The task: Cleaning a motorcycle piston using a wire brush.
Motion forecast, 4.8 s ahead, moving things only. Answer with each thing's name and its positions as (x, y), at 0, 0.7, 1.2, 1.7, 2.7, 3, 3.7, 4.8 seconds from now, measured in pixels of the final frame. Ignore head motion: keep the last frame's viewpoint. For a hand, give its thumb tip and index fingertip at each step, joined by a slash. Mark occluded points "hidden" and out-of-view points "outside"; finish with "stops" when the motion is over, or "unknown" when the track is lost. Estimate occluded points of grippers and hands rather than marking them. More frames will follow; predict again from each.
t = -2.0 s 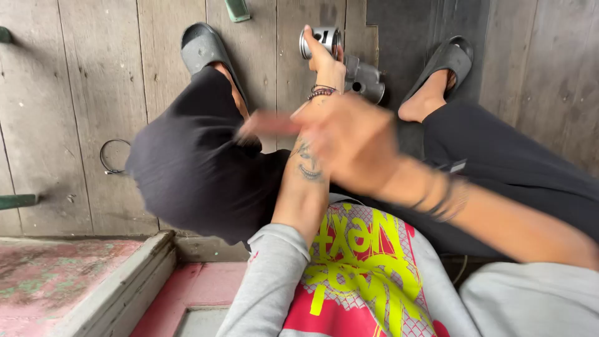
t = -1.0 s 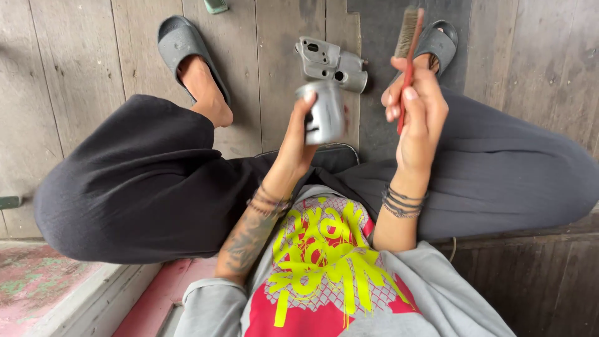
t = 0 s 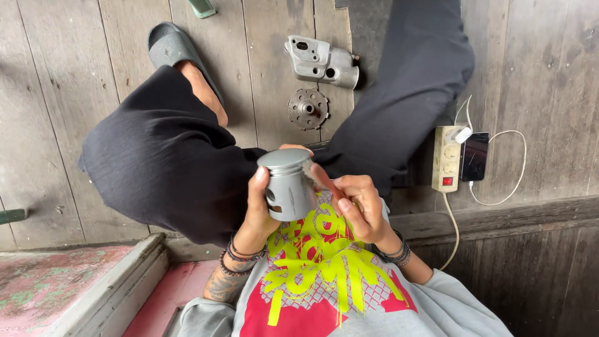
silver motorcycle piston: (287, 184) (299, 226) (330, 222) (327, 196) (331, 178) (331, 181) (329, 178) (320, 179)
red-handled wire brush: (332, 189) (338, 213) (392, 185) (384, 203) (404, 193) (428, 175) (395, 198) (354, 191)
left hand: (257, 171)/(305, 151) (267, 218)/(317, 196) (307, 239)/(350, 185) (313, 251)/(328, 139) (343, 230)/(321, 133) (314, 192)/(308, 123) (317, 195)/(313, 124) (324, 230)/(303, 129)
right hand: (343, 200)/(336, 183) (351, 216)/(337, 218) (406, 198)/(403, 183) (415, 230)/(404, 211) (454, 181)/(432, 199) (485, 158)/(456, 182) (443, 176)/(420, 201) (392, 216)/(376, 206)

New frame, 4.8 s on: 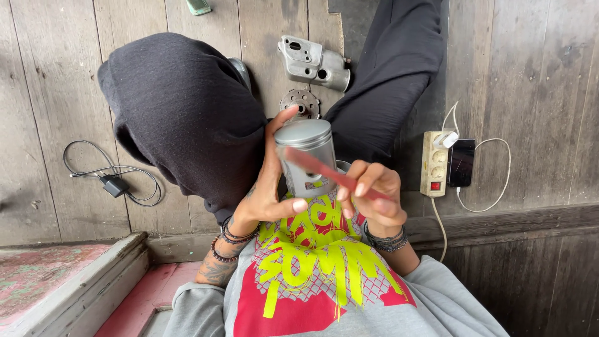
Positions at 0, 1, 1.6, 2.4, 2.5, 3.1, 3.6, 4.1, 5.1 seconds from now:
red-handled wire brush: (339, 178) (308, 199) (310, 197) (344, 178) (354, 172) (362, 157) (356, 167) stops
left hand: (308, 210)/(291, 109) (300, 189)/(296, 108) (300, 183)/(294, 108) (338, 200)/(305, 108) (332, 205)/(302, 110) (305, 205)/(305, 115) (306, 203)/(307, 113) (307, 202)/(308, 116) (306, 205)/(310, 118)
right hand: (375, 203)/(360, 194) (340, 110)/(330, 109) (358, 82)/(359, 61) (360, 175)/(348, 178) (373, 164)/(361, 172) (380, 156)/(368, 163) (365, 167)/(355, 177) stops

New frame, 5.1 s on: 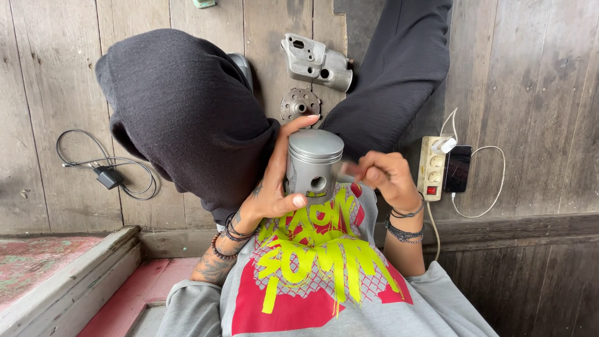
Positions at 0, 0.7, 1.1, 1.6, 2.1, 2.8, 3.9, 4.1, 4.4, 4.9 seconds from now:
silver motorcycle piston: (314, 167) (312, 165) (311, 165) (309, 168) (310, 173) (294, 162) (319, 155) (324, 158) (332, 164) (328, 162)
red-handled wire brush: (360, 171) (359, 164) (360, 163) (353, 178) (357, 177) (339, 201) (386, 152) (383, 175) stops
left hand: (310, 207)/(317, 119) (308, 205)/(315, 118) (308, 204)/(314, 119) (304, 207)/(314, 120) (301, 208)/(317, 124) (273, 180)/(295, 107) (292, 196)/(326, 104) (304, 198)/(339, 109) (317, 210)/(349, 118) (314, 212)/(345, 113)
right hand: (372, 172)/(358, 183) (371, 167)/(358, 180) (369, 165)/(358, 178) (366, 175)/(355, 187) (367, 174)/(353, 181) (349, 201)/(332, 204) (399, 153)/(381, 151) (392, 168)/(382, 166) (392, 171)/(388, 172) (393, 171)/(389, 174)

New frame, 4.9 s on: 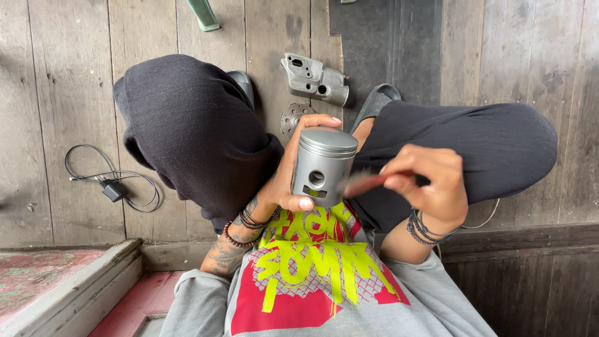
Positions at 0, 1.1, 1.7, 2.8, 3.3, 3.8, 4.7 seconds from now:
silver motorcycle piston: (324, 167) (321, 166) (331, 167) (331, 157) (334, 169) (341, 187) (336, 183)
red-handled wire brush: (379, 181) (377, 162) (383, 158) (383, 153) (399, 181) (403, 131) (360, 149)
left hand: (311, 213)/(339, 122) (303, 207)/(329, 115) (322, 206)/(334, 108) (335, 201)/(334, 97) (330, 208)/(334, 115) (347, 210)/(351, 143) (345, 177)/(335, 155)
right hand: (385, 175)/(383, 178) (390, 164)/(374, 150) (396, 152)/(386, 134) (393, 148)/(385, 133) (405, 180)/(391, 156) (386, 131)/(405, 121) (324, 179)/(344, 164)

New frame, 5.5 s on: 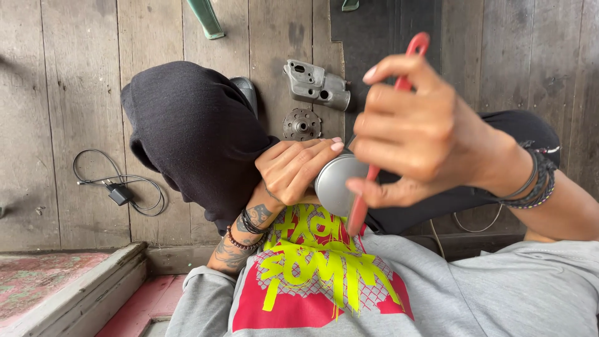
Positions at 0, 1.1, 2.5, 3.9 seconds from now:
silver motorcycle piston: (339, 184) (342, 191) (350, 187) (354, 187)
red-handled wire brush: (385, 138) (410, 122) (402, 111) (390, 122)
left hand: (342, 182)/(338, 143) (344, 199)/(339, 149) (350, 194)/(345, 148) (353, 194)/(352, 146)
right hand: (347, 172)/(377, 154) (369, 150)/(402, 135) (359, 141)/(396, 126) (340, 159)/(384, 141)

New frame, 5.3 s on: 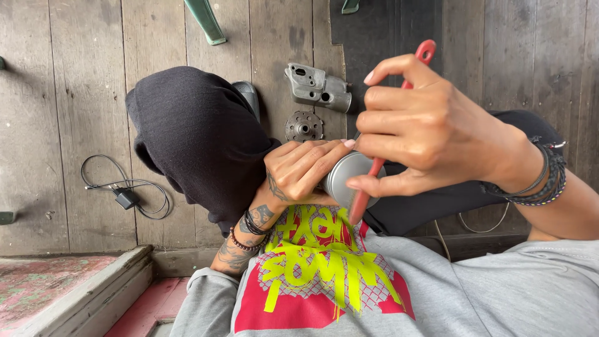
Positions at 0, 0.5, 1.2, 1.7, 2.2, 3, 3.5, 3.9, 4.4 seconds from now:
silver motorcycle piston: (352, 180) (351, 177) (346, 184) (339, 179) (342, 177) (336, 175) stops
red-handled wire brush: (389, 134) (396, 133) (395, 126) (414, 129) (474, 95) (504, 83) (405, 107) (380, 109) (400, 120)
left hand: (355, 194)/(348, 142) (355, 193)/(345, 140) (349, 195)/(339, 143) (348, 184)/(332, 138) (352, 180)/(334, 137) (350, 191)/(327, 136) (349, 189)/(331, 137) (348, 188)/(330, 138) (346, 183)/(331, 137)
right hand: (344, 169)/(380, 150) (348, 170)/(382, 151) (401, 140)/(380, 135) (416, 129)/(389, 113) (429, 120)/(387, 99) (435, 65)/(396, 38) (375, 104)/(359, 75) (381, 105)/(360, 79) (395, 93)/(380, 69)

